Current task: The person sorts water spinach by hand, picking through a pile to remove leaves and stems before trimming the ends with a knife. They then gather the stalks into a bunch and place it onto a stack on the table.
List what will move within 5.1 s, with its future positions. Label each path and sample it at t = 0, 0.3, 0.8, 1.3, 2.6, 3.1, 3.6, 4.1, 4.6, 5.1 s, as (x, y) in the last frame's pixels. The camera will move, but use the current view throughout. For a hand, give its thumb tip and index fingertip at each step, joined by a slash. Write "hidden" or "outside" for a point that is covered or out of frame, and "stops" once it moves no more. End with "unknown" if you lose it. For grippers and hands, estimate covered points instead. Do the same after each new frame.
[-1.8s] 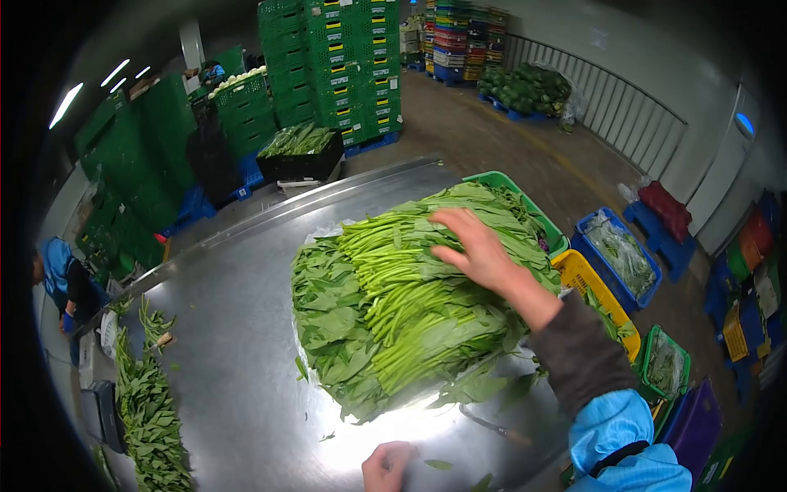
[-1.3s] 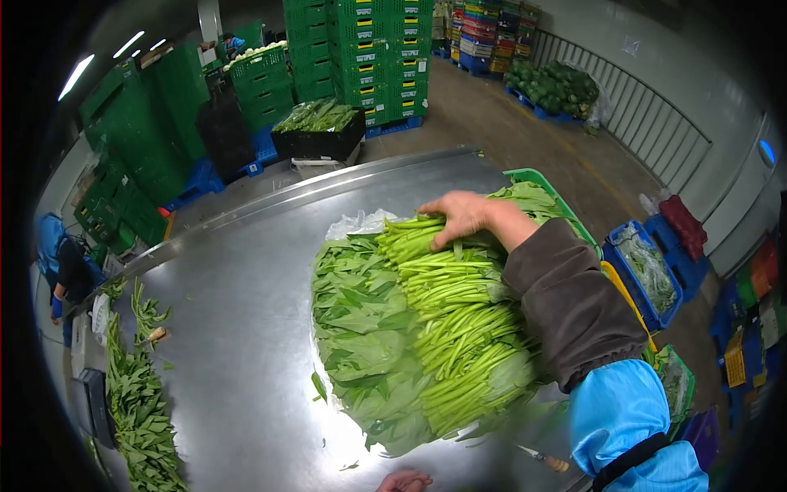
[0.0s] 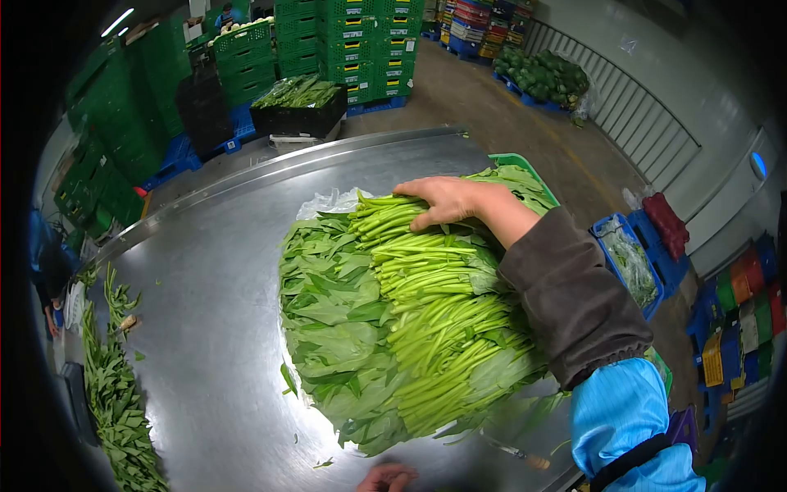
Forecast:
curved knife with wooden handle: (516, 453) (516, 453) (516, 453) hidden (456, 488) outside (368, 477) outside outside outside
bunch of water spinach: (440, 209) (439, 204) (524, 164) (374, 396) outside (298, 489) outside outside outside outside
left hand: (404, 475)/(405, 468) (411, 476)/(413, 467) (424, 442)/(417, 427) outside/(481, 466) outside outside/(301, 471) outside/(314, 477) outside outside outside
right hand: (417, 233)/(394, 189) (420, 224)/(395, 183) (522, 133)/(528, 75) unknown

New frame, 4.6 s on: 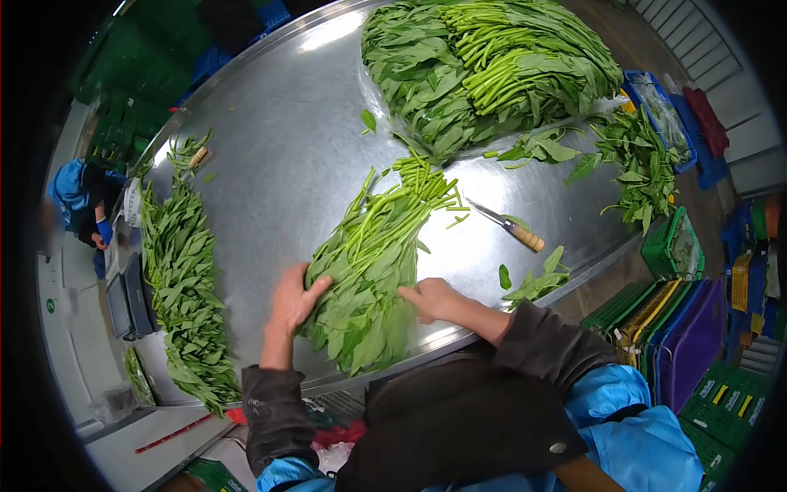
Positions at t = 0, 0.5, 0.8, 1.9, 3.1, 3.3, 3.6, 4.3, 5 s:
bunch of water spinach: (364, 273) (371, 258) (374, 257) (361, 284) (374, 286) (369, 277) (376, 280) (392, 287) (407, 303)
left hand: (329, 278)/(311, 267) (371, 323)/(324, 280) (343, 304)/(311, 270) (295, 345)/(306, 300) (299, 334)/(323, 318) (297, 329)/(319, 310) (297, 333)/(315, 316) (309, 341)/(335, 327) (332, 353)/(361, 342)
right hand: (400, 291)/(422, 312) (381, 284)/(372, 299) (460, 238)/(457, 229) (466, 239)/(461, 221) (469, 169)/(477, 186) (451, 194)/(440, 187) (438, 185)/(449, 202) (386, 205)/(380, 218) (448, 216)/(441, 216)

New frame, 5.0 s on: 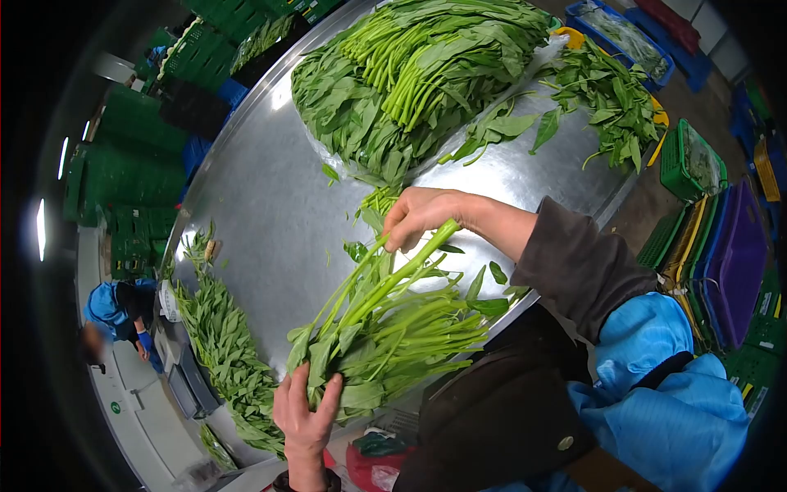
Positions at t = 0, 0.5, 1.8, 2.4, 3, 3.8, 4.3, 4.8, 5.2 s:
bunch of water spinach: (375, 335) (378, 333) (357, 327) (361, 335) (362, 333) (362, 333) (373, 339) (375, 327) (370, 321)
left hand: (326, 388)/(336, 376) (333, 387)/(343, 377) (316, 399)/(315, 365) (317, 401)/(310, 373) (327, 390)/(297, 364) (337, 387)/(297, 368) (342, 387)/(302, 366) (359, 389)/(338, 360) (353, 393)/(334, 363)
right hand: (386, 248)/(388, 248) (364, 206)/(361, 219) (343, 244)/(369, 235) (382, 287)/(393, 285) (388, 281)/(396, 275) (392, 268)/(404, 282) (420, 315)/(426, 306) (388, 249)/(394, 229) (401, 283)/(361, 245)

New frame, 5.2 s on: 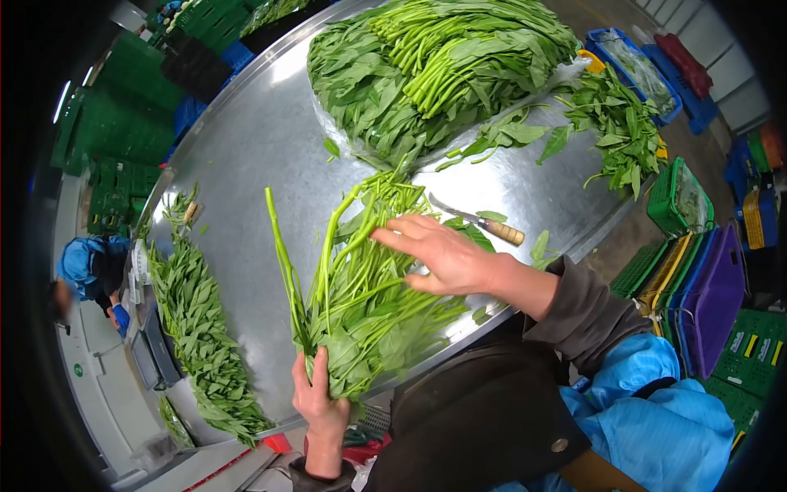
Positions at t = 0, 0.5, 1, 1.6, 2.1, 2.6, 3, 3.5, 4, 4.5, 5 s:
bunch of water spinach: (363, 307) (360, 311) (360, 321) (354, 318) (350, 319) (362, 314) (366, 305) (357, 317) (367, 331) (356, 334) (350, 337)
left hand: (335, 382)/(322, 349) (328, 382)/(310, 350) (320, 390)/(301, 362) (320, 387)/(305, 358) (313, 389)/(295, 362) (320, 388)/(308, 362) (329, 378)/(321, 345) (315, 389)/(304, 361) (327, 393)/(316, 369) (315, 395)/(306, 368) (310, 395)/(282, 369)
right hand: (405, 270)/(373, 224) (391, 289)/(380, 255) (465, 167)/(441, 153) (373, 275)/(378, 280) (413, 237)/(397, 208) (387, 240)/(384, 227) (401, 196)/(401, 189) (414, 214)/(406, 205) (392, 291)/(389, 295) (429, 194)/(442, 167) (410, 212)/(405, 226)

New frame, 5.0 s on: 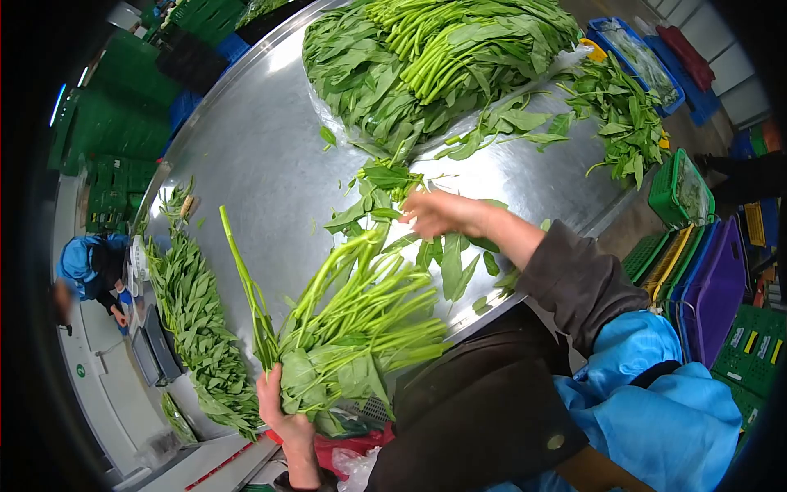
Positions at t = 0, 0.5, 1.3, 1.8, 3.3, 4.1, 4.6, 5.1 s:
bunch of water spinach: (348, 330) (342, 324) (336, 318) (333, 311) (334, 323) (326, 324) (329, 326) (321, 322)
left hand: (308, 389)/(279, 364) (308, 383)/(278, 361) (301, 377)/(273, 356) (303, 369)/(275, 349) (300, 382)/(272, 363) (302, 382)/(274, 361) (308, 383)/(278, 360) (308, 379)/(278, 354)
right hand: (408, 201)/(403, 214) (434, 205)/(435, 186) (409, 262)/(430, 244) (359, 266)/(357, 271) (372, 252)/(382, 233) (368, 259)/(367, 278) (375, 274)/(376, 288) (360, 326)/(348, 302)

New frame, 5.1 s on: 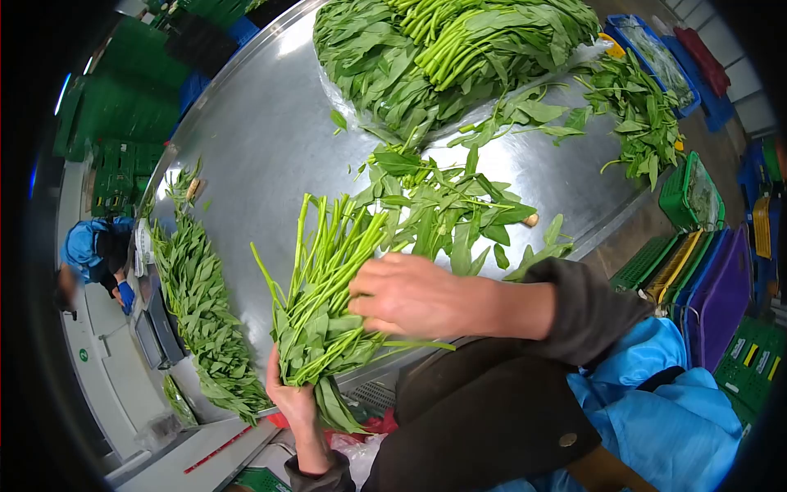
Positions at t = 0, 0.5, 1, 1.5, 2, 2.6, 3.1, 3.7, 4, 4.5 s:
bunch of water spinach: (326, 310) (318, 311) (308, 315) (303, 319) (298, 326) (314, 329) (330, 336) stops
left hand: (311, 367)/(281, 342) (309, 373)/(274, 344) (307, 374)/(268, 348) (302, 376)/(263, 352) (304, 381)/(282, 357) (314, 385)/(332, 368) (320, 401)/(335, 375) (328, 408)/(334, 376) (328, 407)/(325, 372) (319, 408)/(332, 379)
right hand: (366, 318)/(355, 292) (348, 303)/(351, 295) (377, 304)/(366, 283) (394, 228)/(370, 229) (354, 309)/(360, 320) (380, 259)/(397, 192) (441, 136)/(446, 121) (399, 212)/(402, 232) (426, 165)/(418, 187) (394, 170)/(394, 171)

